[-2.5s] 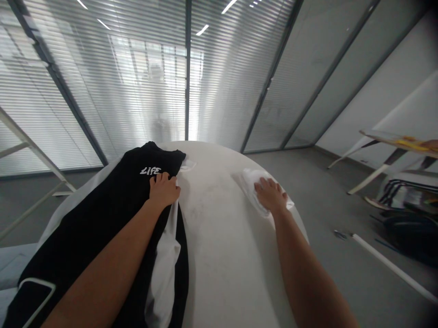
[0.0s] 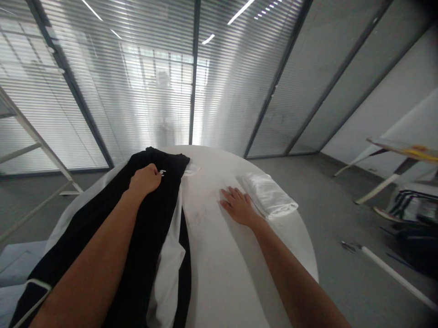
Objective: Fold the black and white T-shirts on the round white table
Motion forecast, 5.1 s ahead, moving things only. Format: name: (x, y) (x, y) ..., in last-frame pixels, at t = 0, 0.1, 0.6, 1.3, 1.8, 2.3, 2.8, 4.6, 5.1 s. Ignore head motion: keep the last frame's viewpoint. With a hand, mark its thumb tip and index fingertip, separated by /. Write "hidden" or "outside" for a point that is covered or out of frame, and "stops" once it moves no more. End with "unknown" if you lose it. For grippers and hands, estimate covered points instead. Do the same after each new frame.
black T-shirt with LIFE print: (133, 220) (135, 220) (134, 218) (136, 221) (135, 221) (145, 219) (152, 220) (162, 215) (160, 215)
left hand: (160, 173)/(158, 175) (164, 174)/(163, 175) (183, 181)/(185, 178) (164, 171)/(163, 172) (171, 182)/(171, 180) (175, 166)/(182, 163) (184, 172)/(196, 167) (173, 153)/(174, 155) (176, 149)/(176, 156)
right hand: (223, 202)/(223, 191) (223, 202)/(223, 191) (223, 202)/(223, 191) (223, 202)/(223, 191) (223, 202)/(223, 191) (223, 202)/(223, 191) (216, 204)/(216, 189) (234, 183)/(234, 182) (216, 207)/(213, 191)

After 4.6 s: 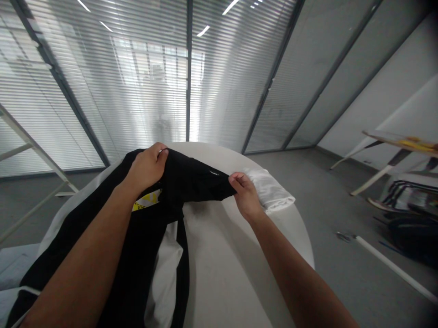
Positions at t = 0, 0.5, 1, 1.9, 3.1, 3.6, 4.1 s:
black T-shirt with LIFE print: (154, 214) (153, 215) (153, 210) (156, 212) (154, 226) (157, 228) (167, 224)
left hand: (167, 150)/(168, 151) (169, 146)/(170, 153) (159, 146)/(156, 152) (144, 120)/(135, 114) (155, 176)/(158, 169) (156, 185)/(158, 174) (154, 184)/(160, 173)
right hand: (231, 178)/(231, 178) (213, 204)/(210, 188) (241, 177)/(239, 179) (230, 136)/(236, 128) unknown

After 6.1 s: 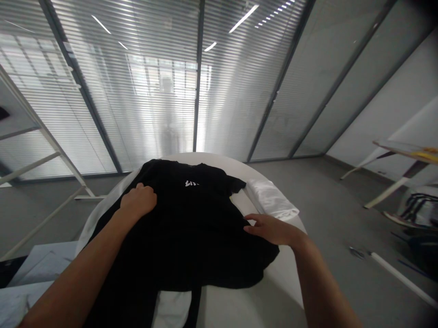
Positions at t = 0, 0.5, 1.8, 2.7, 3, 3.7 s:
right hand: (245, 225)/(242, 219) (215, 209)/(212, 203) (200, 200)/(200, 191) stops

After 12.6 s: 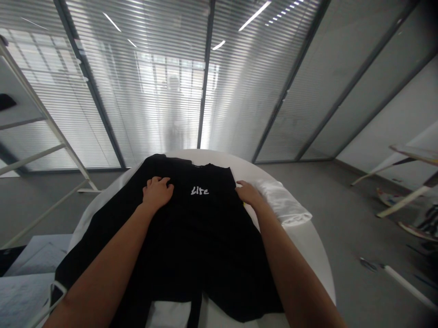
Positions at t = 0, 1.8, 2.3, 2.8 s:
right hand: (234, 188)/(233, 182) (246, 189)/(243, 182) (240, 186)/(236, 181) (234, 190)/(231, 182)

